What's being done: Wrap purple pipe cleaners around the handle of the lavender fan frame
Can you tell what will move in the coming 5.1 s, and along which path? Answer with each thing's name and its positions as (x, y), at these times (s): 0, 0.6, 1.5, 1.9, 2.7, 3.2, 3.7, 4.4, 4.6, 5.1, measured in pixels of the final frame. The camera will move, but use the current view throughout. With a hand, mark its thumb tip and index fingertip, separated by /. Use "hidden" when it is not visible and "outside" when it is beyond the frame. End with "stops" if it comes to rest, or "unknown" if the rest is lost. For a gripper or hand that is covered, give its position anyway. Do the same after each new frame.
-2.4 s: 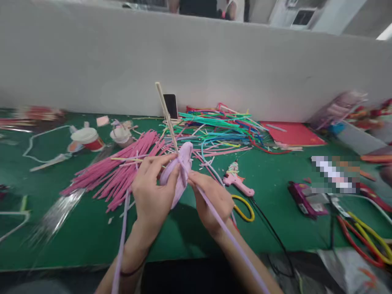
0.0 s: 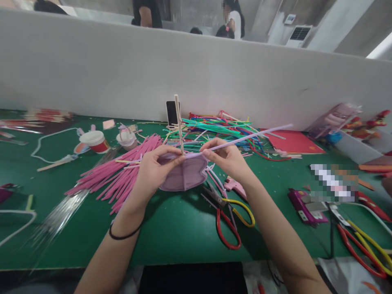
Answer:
lavender fan frame with wooden handle: (184, 171) (184, 171) (179, 169) (181, 169) (183, 171) (186, 168) (187, 166) (177, 172) (170, 176) (168, 176)
purple pipe cleaner: (239, 140) (235, 212) (218, 221) (223, 220) (246, 218) (270, 186) (241, 109) (261, 154) (252, 161) (248, 196)
left hand: (186, 157)/(182, 155) (183, 152)/(182, 151) (185, 153)/(184, 150) (189, 153)/(187, 151) (189, 155)/(187, 156) (189, 152)/(187, 154) (190, 152)/(187, 154) (185, 166)/(180, 157) (176, 157)/(174, 159) (175, 155)/(172, 161)
right hand: (200, 152)/(200, 152) (191, 156)/(187, 157) (187, 158)/(184, 158) (189, 159)/(187, 160) (193, 160)/(191, 161) (192, 152)/(193, 155) (191, 151)/(193, 150) (177, 154)/(182, 157) (176, 158)/(177, 162) (173, 159)/(175, 160)

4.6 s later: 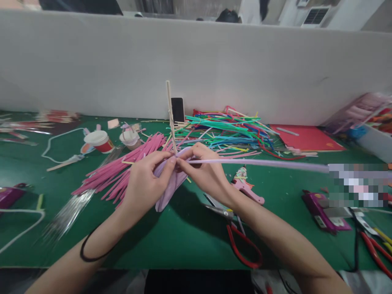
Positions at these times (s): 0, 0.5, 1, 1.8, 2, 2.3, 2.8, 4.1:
lavender fan frame with wooden handle: (171, 180) (169, 179) (174, 173) (165, 167) (158, 171) (155, 174) (159, 172) (162, 173)
purple pipe cleaner: (263, 163) (259, 203) (268, 145) (234, 151) (241, 180) (232, 194) (238, 159) (250, 151)
left hand: (177, 159)/(176, 160) (176, 157)/(174, 162) (178, 158)/(176, 162) (159, 148)/(160, 146) (168, 166)/(159, 147) (159, 154)/(158, 149) (161, 149)/(162, 149) (168, 163)/(169, 160)
right hand: (177, 159)/(178, 164) (175, 161)/(176, 162) (182, 153)/(181, 155) (161, 150)/(171, 152) (157, 154)/(163, 157) (160, 158)/(160, 159) (165, 150)/(171, 151) (167, 156)/(174, 157)

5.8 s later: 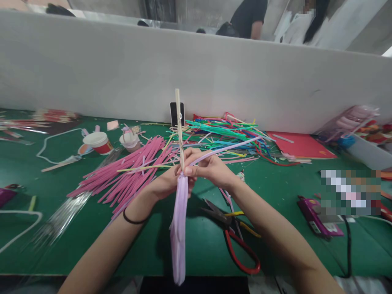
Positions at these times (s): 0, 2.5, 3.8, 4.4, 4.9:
lavender fan frame with wooden handle: (180, 212) (189, 156) (190, 147) (185, 147) (196, 151)
purple pipe cleaner: (223, 149) (257, 141) (254, 139) stops
right hand: (182, 173)/(183, 174) (224, 130)/(221, 130) (224, 127)/(226, 126) (221, 126)/(221, 125) (223, 124)/(224, 123)

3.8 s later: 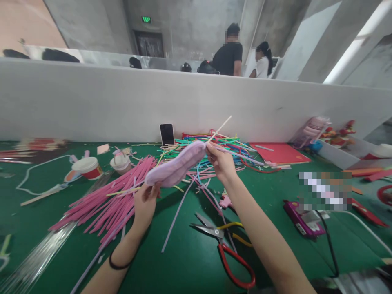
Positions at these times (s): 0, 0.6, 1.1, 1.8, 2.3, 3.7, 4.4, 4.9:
lavender fan frame with wooden handle: (179, 164) (174, 165) (185, 167) (182, 170) (179, 165) (185, 169) stops
purple pipe cleaner: (233, 153) (231, 153) (231, 153) (232, 150) (230, 148) (230, 146) (229, 147) (233, 144)
left hand: (163, 183)/(161, 184) (160, 186)/(162, 185) (168, 184)/(167, 177) (163, 180)/(165, 181) (168, 194)/(167, 192) (168, 189)/(170, 180) (168, 184)/(167, 177) (167, 184)/(166, 192)
right hand: (207, 145)/(209, 144) (203, 144)/(204, 143) (205, 143)/(206, 141) (206, 143)/(207, 141) (208, 140)/(208, 140) (209, 141)/(209, 139) (206, 142)/(207, 139) (212, 139)/(211, 138)

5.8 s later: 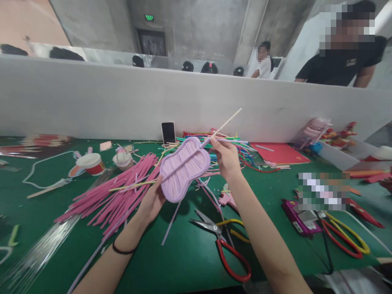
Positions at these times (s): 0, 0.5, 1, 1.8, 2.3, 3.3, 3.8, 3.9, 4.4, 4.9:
purple pipe cleaner: (232, 142) (226, 145) (228, 141) (228, 142) (226, 143) (230, 140) (223, 145) (223, 144) (227, 141) (227, 141)
left hand: (164, 178)/(168, 177) (170, 185)/(174, 177) (171, 192)/(168, 192) (173, 182)/(170, 171) (165, 187)/(169, 183) (168, 186)/(169, 182) (166, 178)/(166, 172) (164, 180)/(166, 177) (170, 181)/(172, 181) (167, 184)/(170, 178)
right hand: (210, 139)/(210, 138) (207, 140)/(207, 141) (206, 139)/(206, 136) (210, 139)/(208, 136) (212, 139)/(213, 135) (216, 136)/(219, 134) (210, 142)/(211, 138) (211, 140)/(212, 137) (219, 137)/(219, 137) (217, 138)/(219, 136)

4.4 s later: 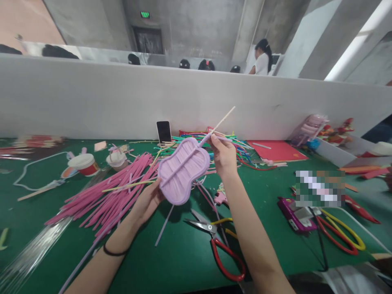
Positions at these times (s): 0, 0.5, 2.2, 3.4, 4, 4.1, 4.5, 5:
lavender fan frame with wooden handle: (183, 169) (178, 168) (174, 171) (180, 163) (174, 177) (172, 172) (172, 161) (178, 168)
purple pipe cleaner: (220, 139) (220, 139) (215, 139) (214, 135) (206, 139) (207, 138) (210, 137) (205, 140)
left hand: (164, 181)/(167, 181) (161, 183)/(164, 178) (162, 184)/(162, 180) (162, 182)/(159, 184) (163, 180)/(164, 173) (162, 181)/(164, 177) (163, 180)/(159, 185) (166, 184)/(165, 183)

